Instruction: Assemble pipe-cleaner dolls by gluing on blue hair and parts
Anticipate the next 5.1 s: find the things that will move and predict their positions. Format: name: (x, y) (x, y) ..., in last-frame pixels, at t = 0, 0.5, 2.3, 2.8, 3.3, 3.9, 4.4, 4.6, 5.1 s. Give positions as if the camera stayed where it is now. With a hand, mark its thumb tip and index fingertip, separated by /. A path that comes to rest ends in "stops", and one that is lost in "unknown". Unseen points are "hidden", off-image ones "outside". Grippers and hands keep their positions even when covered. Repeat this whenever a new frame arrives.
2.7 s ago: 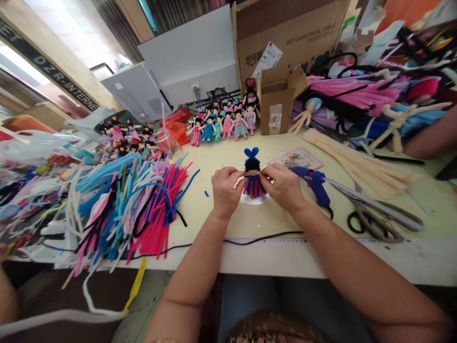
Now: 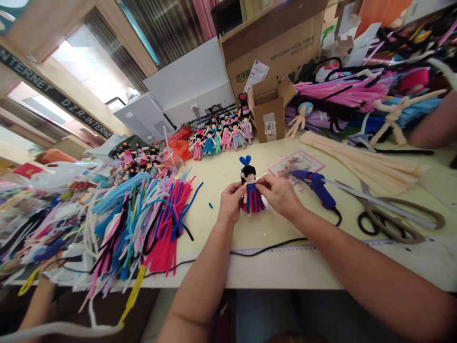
pipe-cleaner doll with blue bow and red-blue skirt: (251, 189) (251, 187) (241, 188) (227, 177) (242, 167) (230, 183) (247, 161) (261, 143) (268, 135)
left hand: (247, 185)/(244, 184) (244, 184)/(246, 180) (243, 185)/(240, 181) (230, 173)/(225, 170) (246, 166)/(239, 161) (236, 180)/(226, 174) (254, 156)/(242, 155) (268, 140)/(256, 140) (274, 133)/(267, 132)

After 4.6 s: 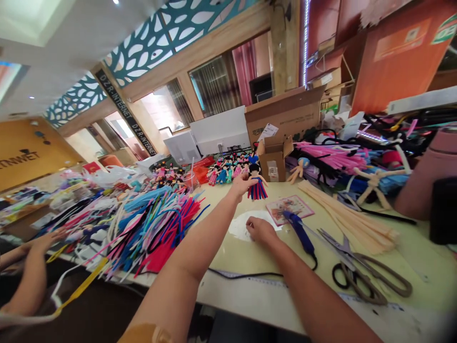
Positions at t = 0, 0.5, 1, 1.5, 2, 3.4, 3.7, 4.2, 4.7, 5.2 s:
pipe-cleaner doll with blue bow and red-blue skirt: (256, 181) (268, 175) stops
short blue pipe-cleaner piece: hidden hidden hidden hidden hidden (253, 223) (253, 223) (253, 223) (246, 224) (239, 224)
left hand: (261, 179)/(255, 178) (273, 175)/(268, 173) (269, 174)/(267, 171) (224, 229)/(226, 227) (200, 273)/(205, 274) (182, 269)/(187, 273) (179, 269)/(184, 271) (204, 235)/(207, 233) (212, 224)/(217, 218) (220, 226)/(224, 222)
right hand: (249, 224)/(247, 225) (250, 221)/(248, 223) (250, 220)/(248, 223) (250, 222)/(248, 225) (252, 226)/(250, 224) (293, 269)/(290, 261) (293, 269)/(291, 261) (272, 240)/(271, 237) (253, 220)/(254, 222) (246, 224)/(245, 226)

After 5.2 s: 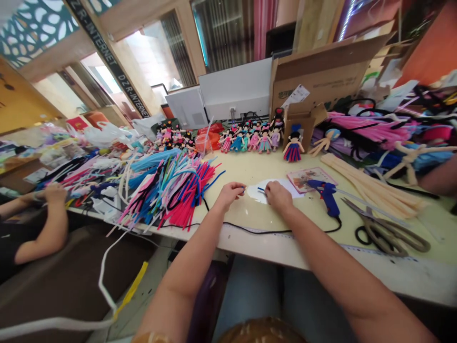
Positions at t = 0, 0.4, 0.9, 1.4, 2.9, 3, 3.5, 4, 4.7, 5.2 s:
left hand: (243, 190)/(246, 187) (257, 186)/(258, 185) (264, 185)/(262, 186) (226, 181)/(228, 181) (271, 129)/(277, 127) (258, 148)/(266, 147) (182, 200)/(187, 196) (199, 186)/(199, 183) (194, 179)/(193, 179) (192, 181)/(191, 178)
right hand: (267, 191)/(266, 192) (265, 186)/(265, 189) (263, 188)/(265, 191) (262, 191)/(263, 194) (259, 196)/(256, 200) (259, 197)/(257, 201) (260, 199)/(262, 203) stops

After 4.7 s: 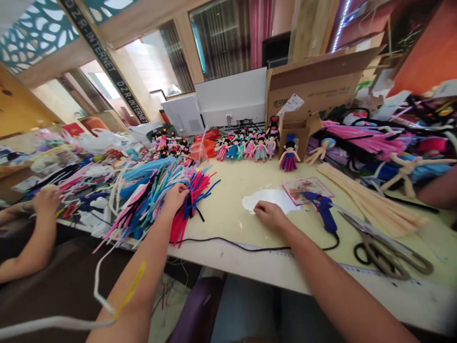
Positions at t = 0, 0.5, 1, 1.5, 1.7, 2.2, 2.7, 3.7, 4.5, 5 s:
left hand: (187, 191)/(186, 190) (185, 192)/(184, 189) (176, 195)/(178, 195) (176, 202)/(177, 206) (180, 205)/(180, 208) (258, 191)/(259, 192) (259, 195)/(261, 196) (258, 197)/(257, 200) (260, 187)/(259, 190) (258, 194)/(259, 195)
right hand: (256, 210)/(255, 214) (256, 212)/(256, 216) (256, 213)/(257, 216) (255, 213)/(257, 216) (255, 211)/(255, 214) (261, 195)/(256, 198) (267, 195)/(263, 195) (269, 192)/(268, 195) (263, 195)/(261, 199) (268, 194)/(265, 196)

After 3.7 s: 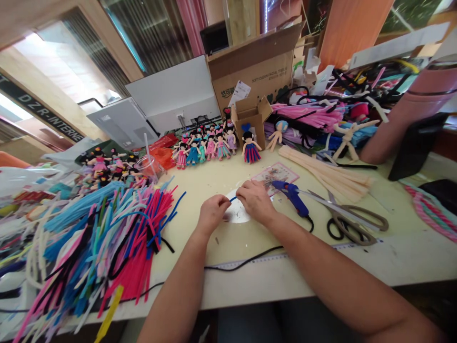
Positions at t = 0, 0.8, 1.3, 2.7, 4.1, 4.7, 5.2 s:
left hand: (228, 203)/(229, 206) (226, 192)/(227, 195) (227, 200)/(229, 201) (226, 195)/(228, 199) (226, 194)/(231, 198) (231, 208)/(231, 211) (230, 197)/(228, 201)
right hand: (237, 195)/(238, 198) (233, 200)/(231, 205) (237, 198)/(235, 199) (237, 198)/(235, 201) (237, 201)/(236, 203) stops

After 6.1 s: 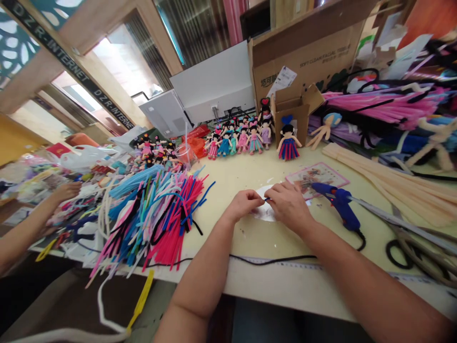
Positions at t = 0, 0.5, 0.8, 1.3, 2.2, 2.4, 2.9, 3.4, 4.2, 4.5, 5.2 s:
left hand: (265, 202)/(260, 203) (263, 193)/(259, 197) (263, 191)/(261, 196) (264, 201)/(261, 203) (262, 192)/(260, 196) (259, 187)/(262, 194) (263, 201)/(261, 204) (262, 193)/(260, 196) (265, 198)/(266, 195) (264, 203)/(267, 205) (263, 191)/(261, 192)

